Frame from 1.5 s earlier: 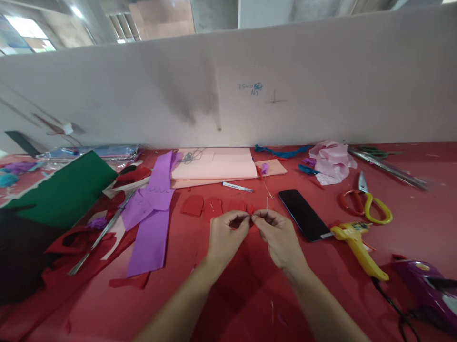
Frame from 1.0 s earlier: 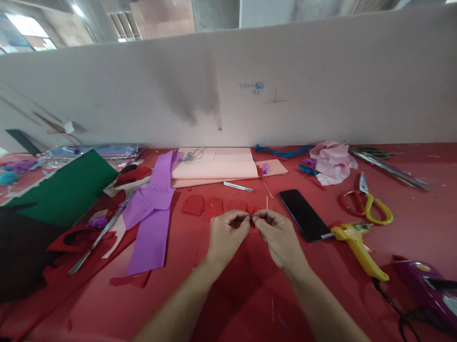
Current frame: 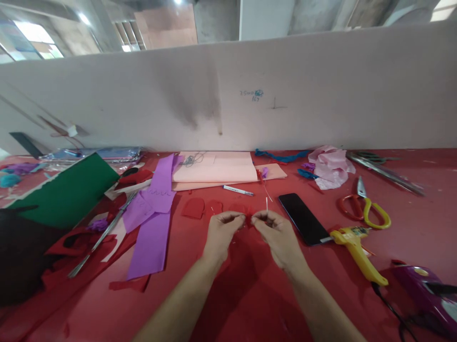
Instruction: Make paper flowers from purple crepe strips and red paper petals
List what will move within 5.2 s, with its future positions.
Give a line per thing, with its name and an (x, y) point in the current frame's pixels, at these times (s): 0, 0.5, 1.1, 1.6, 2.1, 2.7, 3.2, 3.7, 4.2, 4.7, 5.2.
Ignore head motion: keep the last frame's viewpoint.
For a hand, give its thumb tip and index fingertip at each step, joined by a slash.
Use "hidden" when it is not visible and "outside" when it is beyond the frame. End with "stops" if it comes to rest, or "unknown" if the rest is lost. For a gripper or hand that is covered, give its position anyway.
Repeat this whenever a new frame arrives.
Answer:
thin wire stem: (267, 242) (270, 256) (282, 263) (256, 251) (259, 256) (258, 253) (266, 256) (295, 276) (276, 259) (237, 283) (237, 283)
red paper petal: (248, 219) (250, 221) (231, 221) (233, 225) (239, 223) (238, 222) (237, 219) (250, 235) (253, 249) stops
yellow hot glue gun: (355, 247) (355, 247) (355, 247) (355, 247) (355, 247) (355, 247) (355, 247) (355, 247) (355, 247) (353, 242) (329, 258)
left hand: (245, 217)/(246, 217) (248, 222)/(253, 224) (223, 206)/(222, 207) (229, 206)/(226, 208) (242, 213)/(230, 202) (241, 213)/(235, 210) (237, 211)/(234, 211) (255, 248)/(256, 232) (268, 276)/(264, 252) (238, 259)/(249, 251) (236, 268)/(251, 256)
right hand: (253, 217)/(255, 219) (252, 221)/(252, 222) (267, 212)/(269, 211) (240, 225)/(235, 224) (244, 222)/(241, 224) (246, 220)/(245, 221) (253, 216)/(251, 217) (296, 224)/(299, 221) (306, 229)/(306, 231) (349, 253)/(355, 243) unknown

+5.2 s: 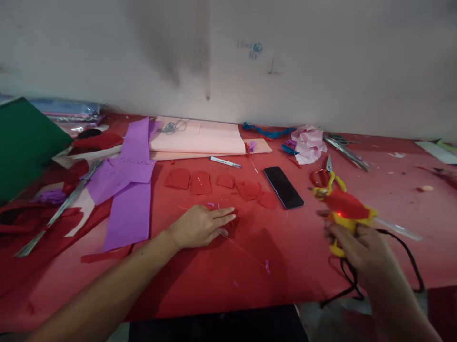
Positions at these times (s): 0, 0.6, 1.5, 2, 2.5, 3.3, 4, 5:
thin wire stem: (228, 238) (228, 238) (228, 238) (228, 238) (228, 238) (228, 238) (229, 202) (282, 230)
yellow hot glue gun: (303, 217) (274, 238) (273, 239) (276, 235) (281, 231) (330, 198) hidden (319, 214)
left hand: (225, 231)/(239, 219) (221, 231)/(236, 223) (224, 229)/(231, 220) (224, 230)/(231, 220) (224, 230)/(232, 221) (221, 226)/(232, 220) (206, 194)/(208, 194) (241, 208)/(245, 224)

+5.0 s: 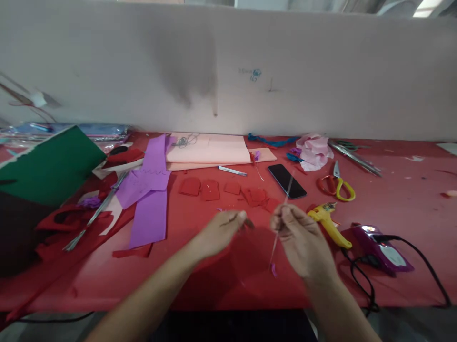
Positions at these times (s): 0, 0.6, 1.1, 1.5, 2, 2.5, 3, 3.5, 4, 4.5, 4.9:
thin wire stem: (278, 228) (279, 207) (283, 203) (282, 196) (278, 198) (278, 198) (278, 198) (280, 197) (278, 197) (281, 199) (282, 205)
red paper petal: (241, 213) (240, 205) (236, 198) (233, 194) stops
left hand: (245, 211)/(249, 226) (237, 207)/(239, 202) (232, 191)/(229, 190) (229, 186)/(225, 185) (228, 186)/(224, 186) (229, 187)/(222, 186) (232, 188)/(225, 186) (233, 190)/(226, 187) (234, 190)/(229, 187) (236, 194)/(232, 187) (234, 192)/(233, 189)
right hand: (282, 209)/(278, 213) (266, 181)/(259, 177) (264, 191)/(256, 187) (258, 198)/(249, 192) (256, 197)/(246, 191) (257, 197)/(246, 190) (257, 197)/(246, 189) (261, 195)/(249, 189) (259, 197)/(247, 190) (257, 198)/(246, 192) (253, 199)/(243, 191)

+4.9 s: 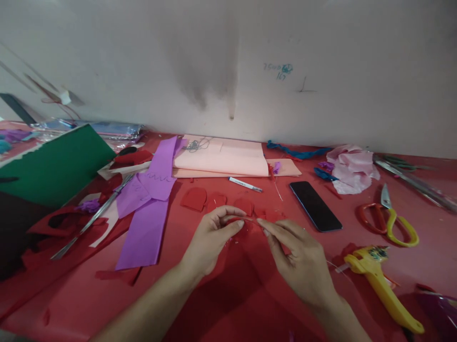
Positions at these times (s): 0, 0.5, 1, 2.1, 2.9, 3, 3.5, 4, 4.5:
thin wire stem: (314, 252) (318, 253) (321, 252) (326, 253) (329, 251) stops
red paper petal: (248, 224) (248, 226) (248, 225) (252, 231) (253, 233) (253, 233) (252, 233) (250, 231) (253, 233)
left hand: (246, 222)/(244, 215) (247, 223)/(245, 214) (246, 219)/(244, 220) (248, 233)/(250, 226) (251, 234)/(253, 227) (251, 235)/(251, 227) (251, 235)/(250, 230) (248, 233)/(247, 226) (250, 235)/(252, 225)
right hand: (271, 234)/(258, 220) (272, 235)/(254, 225) (273, 235)/(254, 225) (264, 237)/(254, 229) (264, 235)/(255, 233) (263, 235)/(255, 233) (263, 238)/(256, 231) (262, 238)/(254, 229) (262, 237)/(255, 237)

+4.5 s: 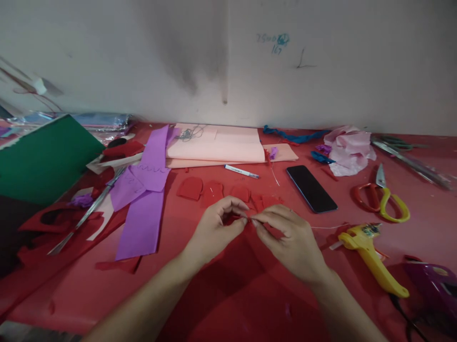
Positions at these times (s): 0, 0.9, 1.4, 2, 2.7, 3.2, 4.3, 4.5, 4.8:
thin wire stem: (323, 227) (322, 229) (323, 231) stops

